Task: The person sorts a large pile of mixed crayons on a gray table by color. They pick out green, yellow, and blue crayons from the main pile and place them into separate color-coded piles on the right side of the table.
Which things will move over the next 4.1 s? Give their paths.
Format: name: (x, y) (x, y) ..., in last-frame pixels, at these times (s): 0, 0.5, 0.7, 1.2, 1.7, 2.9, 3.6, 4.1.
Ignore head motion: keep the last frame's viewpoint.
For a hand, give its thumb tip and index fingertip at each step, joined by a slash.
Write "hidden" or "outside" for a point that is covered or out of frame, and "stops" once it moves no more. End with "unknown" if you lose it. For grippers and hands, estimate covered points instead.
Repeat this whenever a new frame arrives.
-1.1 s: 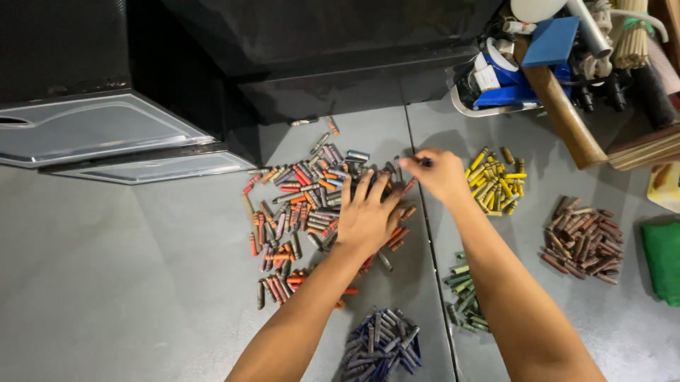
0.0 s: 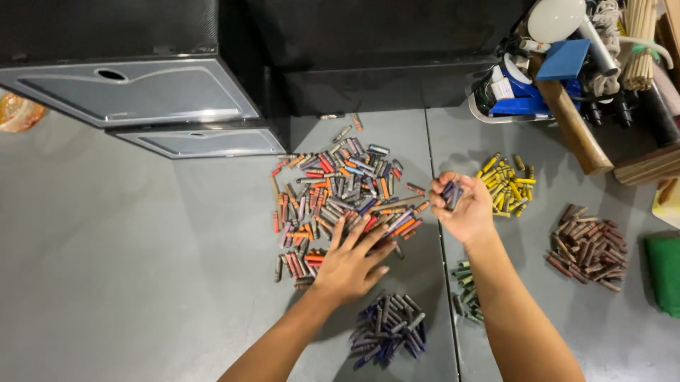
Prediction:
small bunch of dark blue crayons: (452, 194) (412, 163) (421, 159) (436, 248) (439, 277) hidden hidden hidden
pile of dark blue crayons: (389, 329) (389, 329) (389, 329) (389, 329) (389, 329) (389, 327) (401, 322) (393, 326)
left hand: (385, 269)/(393, 241) (387, 257)/(393, 238) (369, 241)/(369, 227) (361, 201)/(358, 205) (423, 305)/(413, 275) (405, 372)/(380, 295) (406, 374)/(383, 296) (373, 281)/(371, 264)
right hand: (465, 177)/(447, 182) (399, 165)/(409, 162) (406, 161)/(408, 162) (449, 228)/(429, 235) (456, 255)/(432, 255) (389, 340)/(389, 302) (434, 295)/(411, 280) (417, 257)/(414, 247)

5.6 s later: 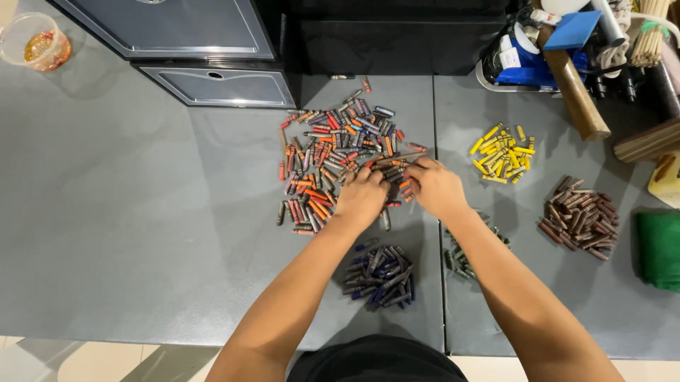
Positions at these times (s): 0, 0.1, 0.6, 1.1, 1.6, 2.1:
blue crayon with gray wrapper: hidden hidden (371, 201) (340, 236) (353, 252) hidden
left hand: (381, 194)/(381, 190) (379, 194)/(378, 190) (364, 204)/(370, 204) (336, 238)/(345, 230) (350, 259)/(351, 245) (352, 281)/(353, 264)
right hand: (410, 179)/(408, 175) (409, 179)/(406, 176) (402, 182)/(399, 172) (394, 212)/(385, 209) (380, 263)/(379, 254) (368, 291)/(364, 281)

